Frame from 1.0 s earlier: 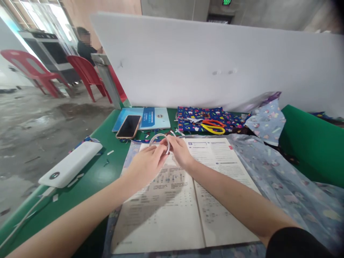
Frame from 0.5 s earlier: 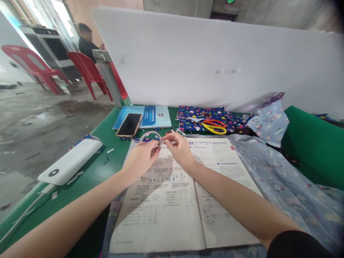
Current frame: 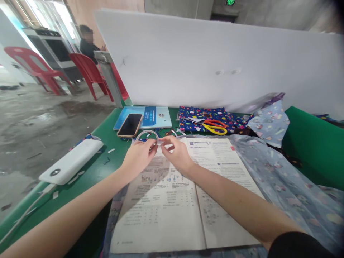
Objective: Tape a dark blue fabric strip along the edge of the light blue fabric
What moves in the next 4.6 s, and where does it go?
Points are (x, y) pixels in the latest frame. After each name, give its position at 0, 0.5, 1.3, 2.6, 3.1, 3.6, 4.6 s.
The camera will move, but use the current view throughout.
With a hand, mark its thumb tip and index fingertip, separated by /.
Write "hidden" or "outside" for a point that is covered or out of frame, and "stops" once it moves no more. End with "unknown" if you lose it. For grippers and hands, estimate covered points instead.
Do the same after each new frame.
white tape roll: (147, 140) (149, 139) (150, 143) (106, 156) stops
left hand: (155, 147)/(155, 147) (156, 147)/(156, 146) (157, 148)/(157, 151) (119, 150)/(115, 148) (147, 146)/(148, 138) (143, 152)/(143, 144) (137, 142)/(138, 142)
right hand: (163, 147)/(160, 140) (161, 151)/(159, 141) (160, 150)/(160, 150) (155, 163)/(155, 165) (156, 159)/(157, 157) (151, 144)/(152, 139) (140, 133)/(141, 141)

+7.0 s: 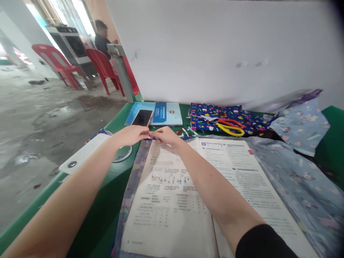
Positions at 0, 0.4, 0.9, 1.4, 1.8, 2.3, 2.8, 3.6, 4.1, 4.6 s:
left hand: (148, 136)/(147, 138) (146, 137)/(144, 141) (147, 136)/(146, 137) (149, 133)/(149, 133) (148, 132)/(149, 132) (149, 139)/(146, 143) (149, 140)/(149, 143) (144, 137)/(141, 139) (141, 135)/(143, 135) (145, 136)/(152, 128)
right hand: (148, 135)/(153, 141) (150, 131)/(155, 138) (151, 133)/(155, 137) (154, 135)/(156, 137) (155, 133)/(154, 135) (151, 133)/(151, 135) (152, 133)/(151, 136) (155, 135)/(153, 136) (156, 137)/(154, 134) (155, 139)/(151, 136)

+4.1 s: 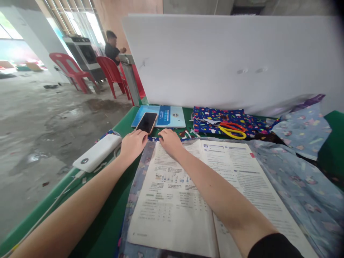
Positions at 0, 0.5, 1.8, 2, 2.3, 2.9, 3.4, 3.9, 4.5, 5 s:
left hand: (147, 136)/(148, 136) (150, 137)/(156, 130) (152, 133)/(152, 131) (155, 137)/(154, 133) (153, 135)/(154, 137) (156, 142)/(155, 141) stops

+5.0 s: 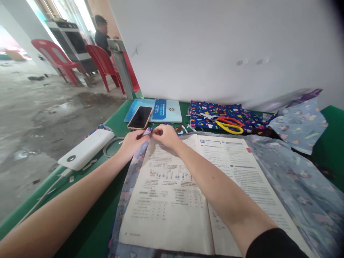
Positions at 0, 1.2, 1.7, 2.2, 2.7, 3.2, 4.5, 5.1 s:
right hand: (153, 135)/(152, 136) (151, 134)/(151, 135) (153, 134)/(152, 136) (153, 135)/(152, 136) (152, 134)/(153, 135) (151, 134)/(151, 133) (152, 128)/(149, 124) (151, 135)/(151, 136)

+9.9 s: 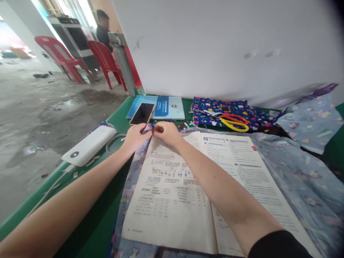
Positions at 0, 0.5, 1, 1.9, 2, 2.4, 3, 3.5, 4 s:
left hand: (151, 131)/(147, 135) (152, 131)/(148, 135) (151, 132)/(149, 135) (153, 132)/(151, 136) (152, 131)/(151, 134) (149, 129)/(151, 131) (152, 130)/(150, 135) (152, 127)/(150, 130) (150, 126)/(149, 126)
right hand: (154, 132)/(155, 133) (154, 133)/(155, 134) (155, 132)/(155, 133) (155, 130)/(155, 133) (155, 129)/(154, 131) (157, 126)/(154, 123) (155, 128)/(152, 126) (154, 130)/(152, 127) (154, 129)/(153, 130)

